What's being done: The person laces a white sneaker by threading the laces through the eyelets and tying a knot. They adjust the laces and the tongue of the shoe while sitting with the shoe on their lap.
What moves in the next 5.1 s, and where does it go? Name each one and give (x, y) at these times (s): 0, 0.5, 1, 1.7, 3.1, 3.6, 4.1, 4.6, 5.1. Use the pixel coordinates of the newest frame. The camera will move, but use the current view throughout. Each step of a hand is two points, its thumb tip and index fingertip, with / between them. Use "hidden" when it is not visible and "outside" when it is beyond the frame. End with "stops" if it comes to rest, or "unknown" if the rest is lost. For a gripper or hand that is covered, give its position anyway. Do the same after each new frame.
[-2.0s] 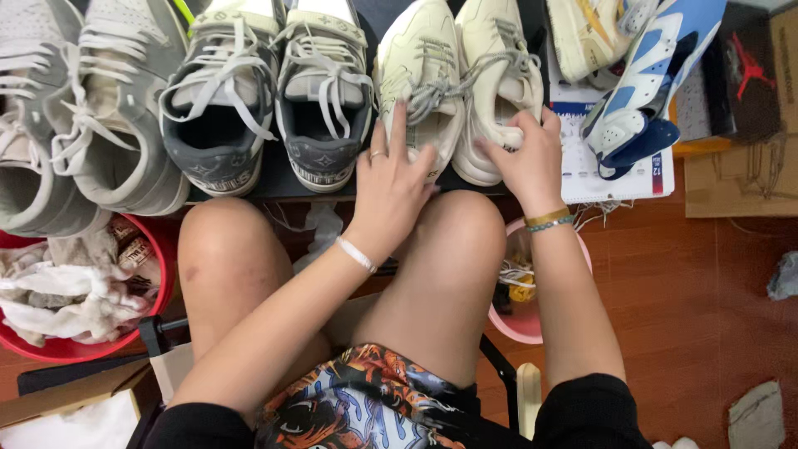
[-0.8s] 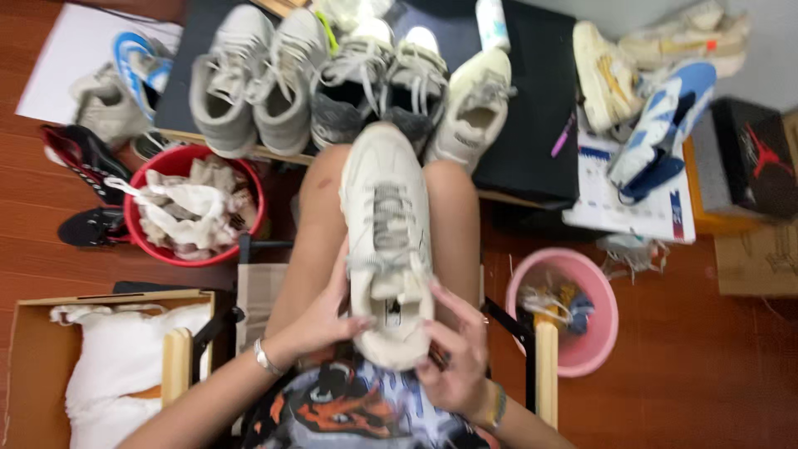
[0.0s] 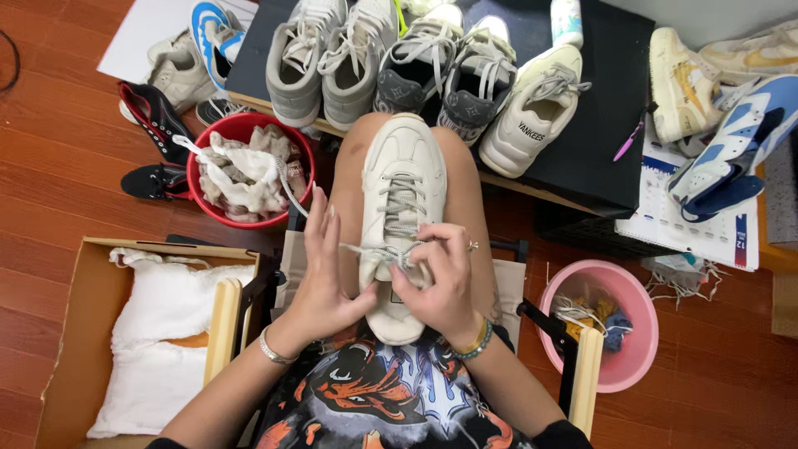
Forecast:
white sneaker: (401, 224) (394, 199) (404, 191) (410, 186) (413, 171) (413, 164) (411, 168) (406, 170) (404, 166)
grey striped shoelace: (397, 243) (390, 212) (400, 194) (410, 216) (418, 207) (408, 170) (405, 206) (408, 207) (412, 223)
left hand: (376, 286)/(335, 209) (374, 265)/(350, 202) (371, 268)/(348, 208) (376, 269)/(351, 219) (360, 271)/(392, 245) (402, 237)/(420, 204) (395, 224)/(396, 194) (382, 221)/(384, 202) (378, 220)/(380, 201)
right hand: (396, 266)/(413, 261) (429, 242)/(411, 248) (444, 225)/(437, 235) (468, 221)/(475, 250) (490, 261)/(466, 276) (468, 283)/(466, 263) (443, 268)/(443, 253) (475, 224)/(489, 196) (549, 197)/(541, 192)

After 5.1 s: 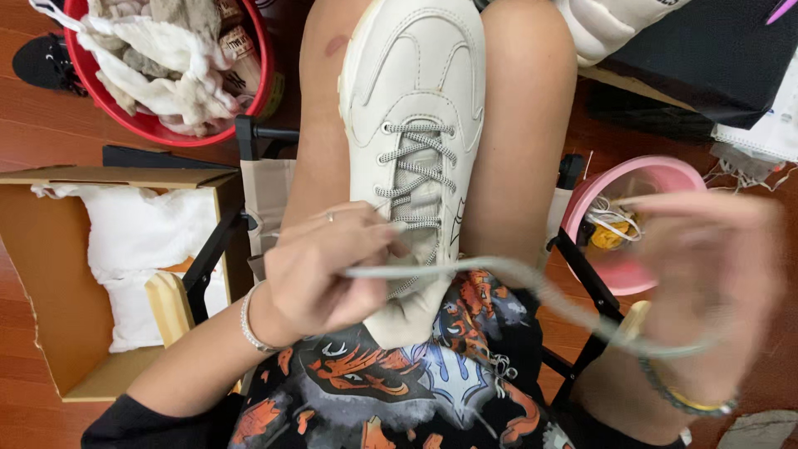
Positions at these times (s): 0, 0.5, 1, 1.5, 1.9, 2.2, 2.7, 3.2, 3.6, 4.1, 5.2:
white sneaker: (414, 162) (412, 166) (415, 170) (416, 170) (421, 164) (417, 140) (423, 152) (420, 167) (412, 172) (421, 176) (412, 172)
grey striped shoelace: (424, 243) (411, 209) (413, 212) (417, 211) (432, 183) (442, 165) (442, 169) (437, 198) (408, 199) (391, 217) (420, 203)
left hand: (373, 252)/(375, 231) (349, 437)/(379, 402) (373, 261)/(366, 204) (367, 263)/(371, 220) (405, 276)/(426, 228) (425, 256)/(425, 237) (420, 275)/(431, 241) (417, 205)/(404, 184) (217, 90)/(244, 136) outside/(36, 157) (391, 286)/(372, 225)
right hand: (651, 227)/(631, 201) (416, 244)/(418, 222) (404, 261)/(413, 247) (451, 243)/(492, 210) (455, 258)/(473, 239) (458, 260)/(474, 242) (460, 272)/(475, 246) (457, 267)/(471, 248) (450, 267)/(465, 250) (460, 261)/(477, 253) (430, 227)/(431, 208)

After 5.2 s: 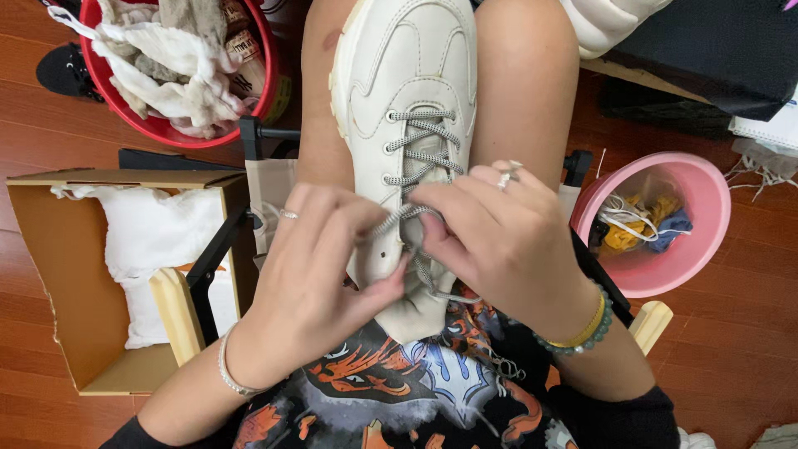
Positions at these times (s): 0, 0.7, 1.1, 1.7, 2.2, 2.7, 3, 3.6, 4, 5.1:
grey striped shoelace: (416, 193) (426, 198) (427, 208) (425, 205) (399, 187) (406, 184) (406, 171) (413, 154) (405, 181) (398, 171)
left hand: (390, 279)/(369, 216) (368, 279)/(368, 275) (374, 283)/(379, 276) (374, 277)/(369, 275) (338, 291)/(340, 279) (382, 256)/(366, 211) (370, 244)/(366, 214) (374, 238)/(367, 207) (370, 247)/(357, 218) (355, 225)/(334, 175)
right hand: (428, 218)/(428, 198) (600, 143)/(614, 139) (626, 160)/(629, 128) (603, 129)/(564, 156) (405, 210)/(405, 185) (406, 236)/(413, 216) (416, 154)/(424, 150) (479, 72)/(484, 90) (488, 352)/(480, 338) (400, 177)/(418, 172)

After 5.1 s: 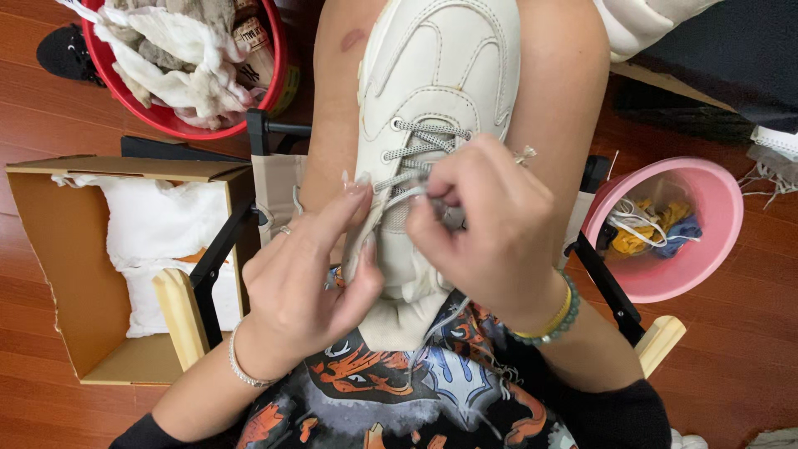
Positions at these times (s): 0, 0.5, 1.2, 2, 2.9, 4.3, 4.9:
white sneaker: (426, 156) (428, 157) (423, 160) (418, 157) (426, 165) (433, 161) (439, 171)
grey striped shoelace: (418, 181) (444, 170) (449, 186) (435, 163) (431, 184) (450, 181) (448, 189)
left hand: (369, 234)/(351, 184) (382, 241)/(368, 181) (374, 247)/(369, 192) (378, 241)/(370, 188) (381, 243)/(382, 179) (425, 206)/(449, 133) (409, 242)/(458, 210)
right hand: (418, 187)/(439, 184) (525, 122)/(578, 84) (667, 41)/(556, 44) (427, 190)/(438, 175) (467, 205)/(465, 186) (483, 242)/(545, 194) (506, 257)/(533, 243)

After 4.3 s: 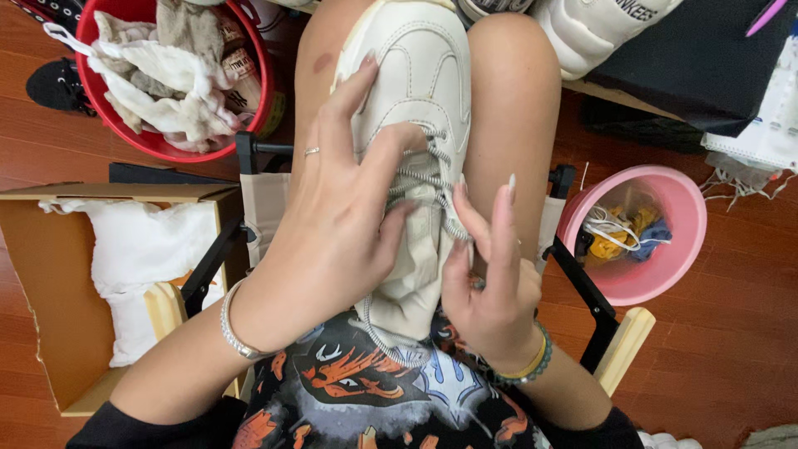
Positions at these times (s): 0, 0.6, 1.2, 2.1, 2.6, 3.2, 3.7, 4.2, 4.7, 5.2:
white sneaker: (411, 162) (417, 171) (415, 171) (415, 170) (411, 166) (410, 156) (414, 155) (411, 153) (410, 155) (410, 139)
grey striped shoelace: (426, 178) (426, 186) (424, 179) (425, 175) (429, 183) (453, 228) (398, 304) (425, 148) (429, 142) (439, 135)
left hand: (406, 204)/(422, 135) (393, 237)/(435, 205) (398, 230)/(436, 204) (396, 220)/(436, 211) (427, 232)/(418, 208) (431, 193)/(427, 165) (431, 180)/(432, 166) (433, 199)/(439, 164) (445, 182)/(441, 170) (442, 188)/(446, 170)
right hand: (462, 237)/(511, 187) (482, 248)/(503, 231) (465, 247)/(481, 230) (467, 247)/(482, 225) (454, 252)/(474, 227) (457, 245)/(473, 235) (454, 257)/(462, 251) (443, 233)/(474, 186) (470, 219)/(488, 213) (474, 226)/(493, 215)

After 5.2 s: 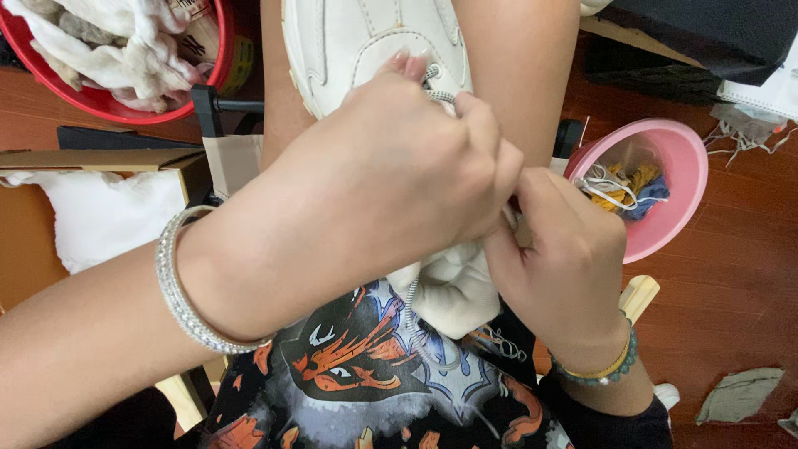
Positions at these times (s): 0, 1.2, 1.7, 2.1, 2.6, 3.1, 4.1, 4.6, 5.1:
white sneaker: (399, 100) (422, 117) (441, 97) (441, 159) (428, 168) (445, 203) (436, 226) (440, 229) (438, 221)
grey striped shoelace: (436, 94) (443, 113) (435, 322) (455, 192) (443, 152) (432, 210) (404, 194) (385, 212) (446, 285)
left hand: (441, 162)/(446, 139) (432, 168)/(422, 158) (465, 207)/(489, 170) (437, 223)/(469, 215) (452, 227)/(450, 215) (411, 284)/(390, 244) (299, 175)/(321, 224) (19, 86)/(113, 155) outside
right hand: (479, 204)/(503, 191) (489, 210)/(499, 187) (493, 232)/(507, 203) (488, 234)/(501, 212) (493, 240)/(501, 213) (509, 266)/(538, 290) (464, 258)/(498, 288) (463, 261)/(495, 289) (476, 273)/(493, 277)

